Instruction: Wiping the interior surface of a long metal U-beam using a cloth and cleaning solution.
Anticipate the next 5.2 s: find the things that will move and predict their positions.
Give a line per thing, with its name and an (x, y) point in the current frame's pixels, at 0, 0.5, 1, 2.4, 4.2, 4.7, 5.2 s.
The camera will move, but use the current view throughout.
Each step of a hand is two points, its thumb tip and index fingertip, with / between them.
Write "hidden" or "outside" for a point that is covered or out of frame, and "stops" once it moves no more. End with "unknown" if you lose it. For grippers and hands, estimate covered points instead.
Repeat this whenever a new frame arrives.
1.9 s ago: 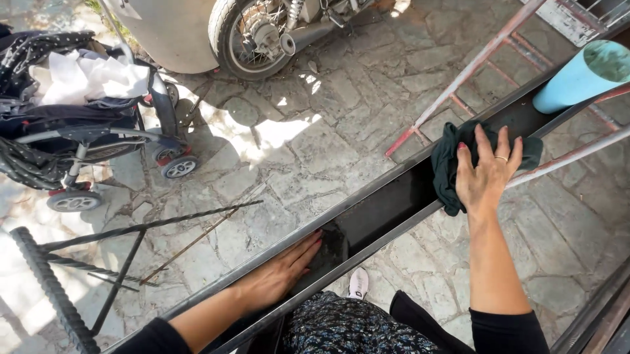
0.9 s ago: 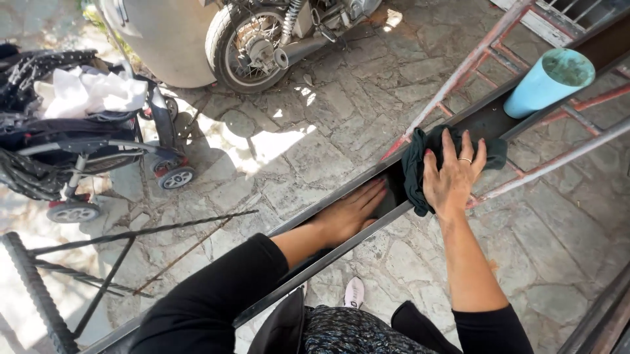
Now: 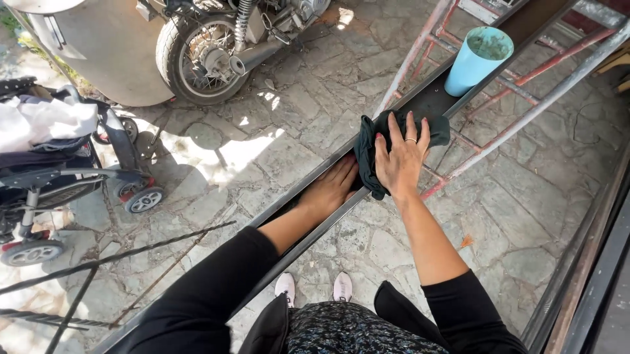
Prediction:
black sandpaper sheet: (352, 181) (352, 184) (334, 193) (245, 275) (246, 267) (252, 258) hidden
left hand: (353, 195)/(356, 166) (346, 205)/(350, 177) (317, 236)/(326, 204) (233, 306)/(246, 270) (242, 293)/(247, 257) (248, 284)/(255, 249) (367, 177)/(376, 155)

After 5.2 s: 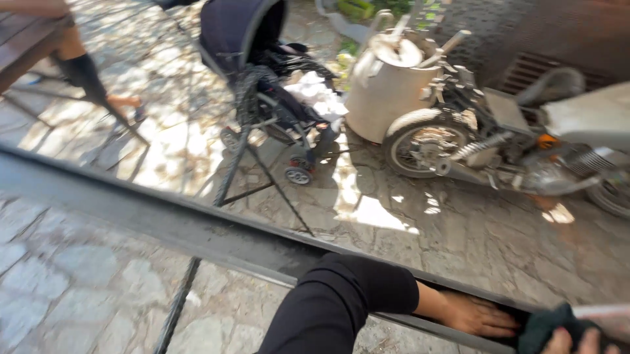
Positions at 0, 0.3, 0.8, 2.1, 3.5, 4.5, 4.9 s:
dark green cloth: (553, 326) (559, 344) (557, 349) outside outside outside outside
black sandpaper sheet: hidden hidden hidden (533, 333) (493, 317) (458, 310) (484, 321)
left hand: (492, 343)/(520, 337) (502, 348)/(515, 345) (471, 338)/(498, 330) (495, 331)/(526, 329) (479, 326)/(504, 315) (435, 318)/(460, 306) (469, 331)/(489, 329)
right hand: (557, 321)/(564, 334) (554, 332)/(586, 332) (522, 326)/(553, 333) outside outside outside outside

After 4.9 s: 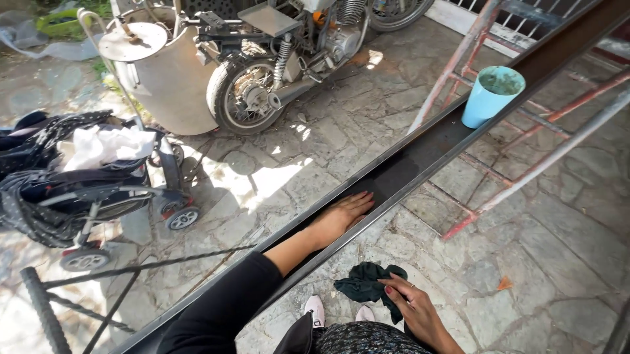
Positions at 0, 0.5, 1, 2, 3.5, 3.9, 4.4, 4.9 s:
dark green cloth: (372, 284) (379, 297) (376, 295) (396, 302) (449, 278) (455, 278) (444, 280) (445, 273)
black sandpaper sheet: (366, 202) (348, 217) (324, 233) (340, 222) (400, 183) (412, 173) (386, 188) (393, 180)
left hand: (364, 219)/(374, 202) (347, 223)/(361, 213) (305, 222)/(329, 227) (323, 201)/(346, 215) (390, 162)/(405, 177) (398, 155)/(417, 170) (374, 169)/(391, 183) (393, 166)/(405, 176)
right hand: (387, 289)/(377, 281) (397, 301)/(388, 291) (392, 303)/(381, 295) (402, 309)/(399, 302) (468, 286)/(455, 280) (471, 286)/(459, 280) (459, 287)/(448, 283) (452, 279)/(445, 277)

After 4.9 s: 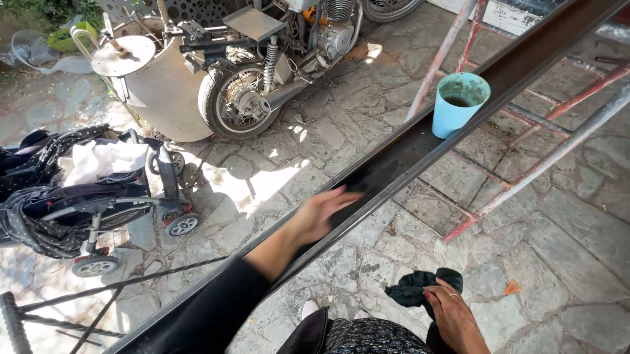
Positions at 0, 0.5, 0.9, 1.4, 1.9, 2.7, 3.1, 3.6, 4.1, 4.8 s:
dark green cloth: (421, 288) (393, 292) (379, 294) (362, 322) (367, 331) (417, 276) (419, 246) (400, 257) (407, 295) (350, 309)
black sandpaper sheet: (346, 200) (291, 250) (274, 254) (274, 256) (251, 283) (389, 173) (309, 241) (366, 189) (257, 285) (248, 286)
left hand: (341, 187)/(363, 193) (281, 260)/(298, 250) (259, 255)/(271, 237) (267, 268)/(280, 251) (234, 289)/(255, 283) (373, 164)/(392, 173) (284, 230)/(307, 238) (346, 184)/(367, 189) (237, 274)/(263, 282) (226, 282)/(259, 278)
right hand: (427, 295)/(422, 292) (402, 298)/(397, 294) (388, 300)/(385, 298) (371, 328)/(369, 322) (382, 346)/(373, 328) (426, 286)/(421, 279) (425, 251)/(421, 253) (407, 260)/(404, 262) (416, 296)/(413, 293) (357, 313)/(356, 309)

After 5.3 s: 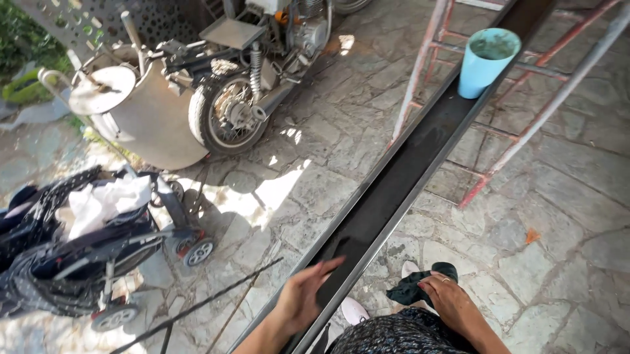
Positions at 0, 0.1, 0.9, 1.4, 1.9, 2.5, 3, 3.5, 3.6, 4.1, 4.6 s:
dark green cloth: (417, 284) (413, 278) (427, 253) (459, 227) (488, 204) (520, 225) (516, 221) (518, 214) (516, 211) (504, 188) (535, 135)
black sandpaper sheet: (340, 261) (362, 232) (407, 185) (413, 143) (488, 49) (507, 40) (497, 45) (526, 33) (526, 33) (508, 44) (500, 43)
left hand: (321, 262)/(347, 257) (344, 236)/(367, 230) (404, 194)/(411, 180) (395, 148)/(392, 117) (446, 62)/(441, 22) (470, 26)/(488, 10) (476, 25)/(477, 35) outside/(511, 3) outside (504, 38)/(495, 50) (494, 37)/(498, 35)
right hand: (423, 287)/(420, 284) (419, 287)/(416, 281) (437, 259)/(427, 257) (473, 221)/(465, 225) (504, 201)/(491, 203) (530, 224)/(521, 225) (525, 221)/(517, 221) (528, 215)/(520, 214) (529, 213)/(521, 212) (518, 191)/(509, 189) (552, 134)/(538, 140)

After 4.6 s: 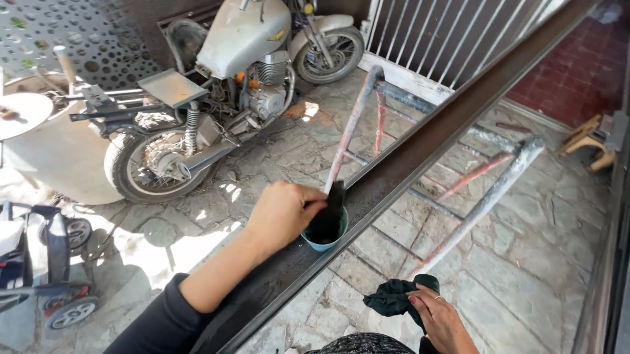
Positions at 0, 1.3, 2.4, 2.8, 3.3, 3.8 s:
dark green cloth: (396, 296) (400, 171) (387, 161) (387, 161) (387, 161) (397, 173)
black sandpaper sheet: (329, 214) (305, 194) (320, 194) (322, 217) (325, 222) (338, 218)
left hand: (321, 207)/(329, 205) (284, 187)/(286, 171) (248, 259)/(245, 226) (259, 304)/(255, 269) (259, 302)/(256, 271) (346, 237)/(338, 216)
right hand: (413, 298)/(405, 297) (383, 217)/(387, 175) (357, 192)/(343, 176) (354, 200)/(330, 199) (329, 218)/(323, 211) (375, 169)/(382, 148)

